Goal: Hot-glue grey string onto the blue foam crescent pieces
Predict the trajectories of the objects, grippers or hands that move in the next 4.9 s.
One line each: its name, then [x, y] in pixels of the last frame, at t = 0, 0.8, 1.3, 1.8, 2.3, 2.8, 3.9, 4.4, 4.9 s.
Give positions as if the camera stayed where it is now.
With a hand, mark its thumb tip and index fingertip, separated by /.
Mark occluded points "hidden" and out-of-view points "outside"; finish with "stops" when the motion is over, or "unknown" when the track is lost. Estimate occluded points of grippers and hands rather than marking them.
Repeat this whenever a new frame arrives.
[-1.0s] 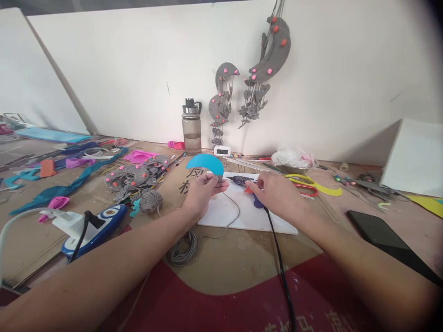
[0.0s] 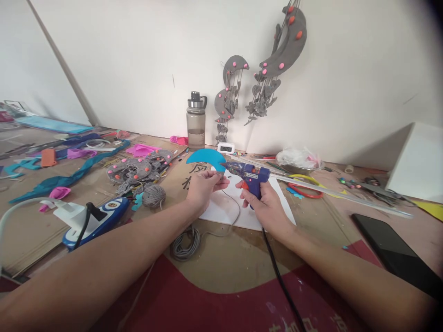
blue foam crescent: [208, 157] [208, 157] [207, 157] [204, 155] [207, 156] [219, 162] [217, 159] [220, 157] [223, 157]
dark blue hot glue gun: [251, 174] [248, 179] [248, 179] [252, 175] [255, 178] [265, 184] stops
grey string strand: [238, 207] [237, 208] [237, 208] [236, 207] [236, 207] [237, 210] [243, 213] stops
left hand: [224, 173]/[222, 176] [223, 174]/[220, 177] [222, 173]/[221, 176] [219, 170]/[218, 173] [224, 172]/[218, 174] [230, 179]/[227, 180] [231, 177]/[228, 180] [234, 178]/[232, 181] [235, 179]/[233, 183]
right hand: [244, 189]/[243, 181] [242, 192]/[242, 188] [243, 191]/[242, 187] [246, 188]/[246, 186] [254, 183]/[264, 188] [231, 190]/[236, 174] [239, 176]/[236, 180] stops

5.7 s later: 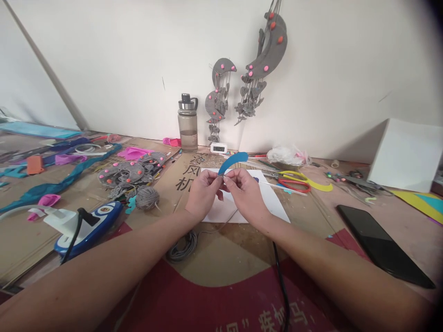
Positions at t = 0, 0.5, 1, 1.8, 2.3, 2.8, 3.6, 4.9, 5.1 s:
blue foam crescent: [233, 160] [238, 164] [239, 166] [224, 159] [222, 158] [219, 157] [221, 159] [220, 156] [225, 158]
dark blue hot glue gun: [254, 181] [254, 181] [249, 182] [244, 183] [269, 156] [236, 172] [235, 173] [243, 179] [234, 177]
grey string strand: [234, 213] [236, 211] [236, 212] [226, 206] [225, 202] stops
left hand: [226, 177]/[221, 180] [228, 179]/[221, 181] [228, 178]/[225, 180] [214, 171]/[212, 174] [213, 170]/[211, 173] [210, 171]/[208, 174] [211, 172]/[210, 176] [210, 168]/[208, 172] [215, 170]/[213, 174]
right hand: [226, 178]/[227, 179] [229, 178]/[228, 179] [229, 178]/[226, 182] [243, 190]/[256, 187] [260, 170]/[263, 169] [232, 186]/[229, 180] [232, 187]/[230, 178] [245, 180]/[252, 182] [232, 183]/[235, 180]

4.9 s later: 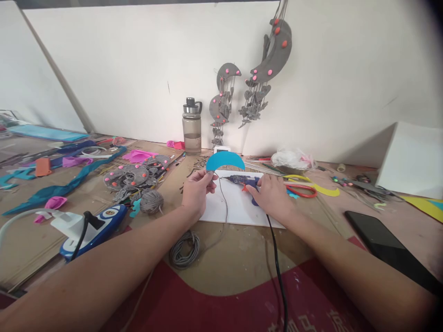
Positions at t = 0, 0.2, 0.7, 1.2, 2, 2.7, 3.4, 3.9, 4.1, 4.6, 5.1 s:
blue foam crescent: [225, 160] [230, 162] [239, 168] [243, 170] [247, 169] [253, 172] [217, 174] [223, 165] stops
dark blue hot glue gun: [248, 183] [239, 181] hidden hidden hidden hidden [256, 183] hidden hidden hidden hidden
grey string strand: [226, 206] [227, 206] [247, 215] stops
left hand: [215, 172]/[213, 175] [220, 174]/[217, 178] [227, 179]/[225, 181] [229, 180]/[229, 182] [231, 181]/[229, 186] [232, 182]/[233, 188] [238, 185]/[231, 189] [237, 186]/[229, 188] [239, 189]/[232, 189] [237, 188]/[235, 188] [236, 184]/[233, 186]
right hand: [249, 184]/[257, 187] [237, 187]/[240, 184] [232, 182]/[234, 185] [234, 182]/[234, 187] [240, 180]/[239, 186] [238, 182]/[238, 187] [235, 186]/[233, 188] [239, 186]/[238, 187] [240, 186]/[241, 190] [241, 187]/[242, 190] [239, 185]/[239, 188]

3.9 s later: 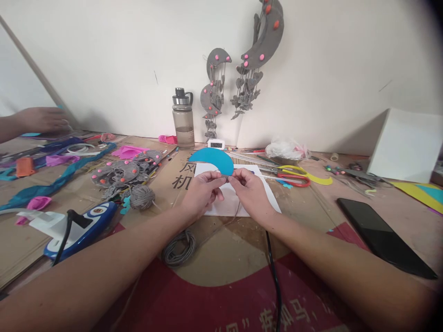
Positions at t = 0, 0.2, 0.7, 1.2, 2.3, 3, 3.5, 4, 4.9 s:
blue foam crescent: [214, 157] [216, 158] [217, 158] [216, 155] [212, 155] [214, 158] [211, 162] [218, 155] [236, 160]

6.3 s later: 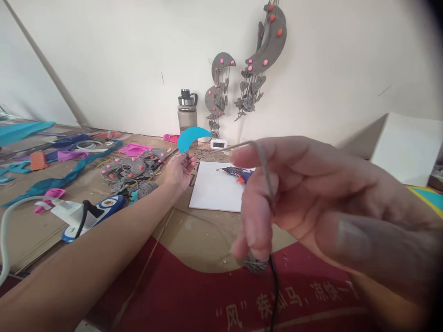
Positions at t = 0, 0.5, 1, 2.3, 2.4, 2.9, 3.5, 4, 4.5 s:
blue foam crescent: hidden [202, 138] [216, 150] [218, 153] [217, 153] [219, 155] [221, 158] [221, 159] [218, 157]
dark blue hot glue gun: hidden [244, 176] [263, 154] [239, 169] [238, 169] [239, 166] [237, 172] stops

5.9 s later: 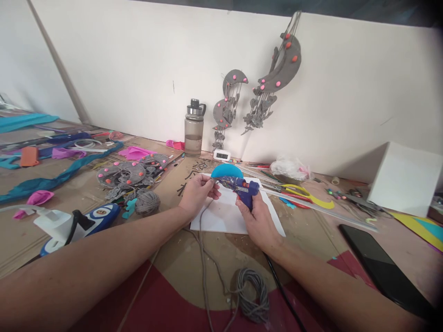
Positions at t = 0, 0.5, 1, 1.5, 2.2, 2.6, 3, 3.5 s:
blue foam crescent: [226, 171] [222, 162] [238, 166] [238, 165] [248, 176] [250, 178] [254, 180] [248, 188]
dark blue hot glue gun: [245, 190] [250, 183] [244, 191] [255, 193] hidden hidden hidden hidden
grey string strand: [201, 219] [201, 219] [202, 221] [205, 219] [230, 222] [232, 222] [235, 223] [235, 226]
left hand: [217, 180]/[214, 183] [210, 175]/[208, 178] [221, 176]/[217, 180] [220, 177]/[219, 181] [231, 185]/[228, 191] [234, 188]/[230, 192] [233, 190]/[231, 194] [238, 195]/[229, 192]
right hand: [239, 199]/[240, 190] [245, 192]/[243, 187] [248, 190]/[253, 192] [228, 198]/[228, 186] [240, 189]/[235, 193] [242, 189]/[238, 192] [241, 189]/[239, 195] [240, 193]/[239, 199]

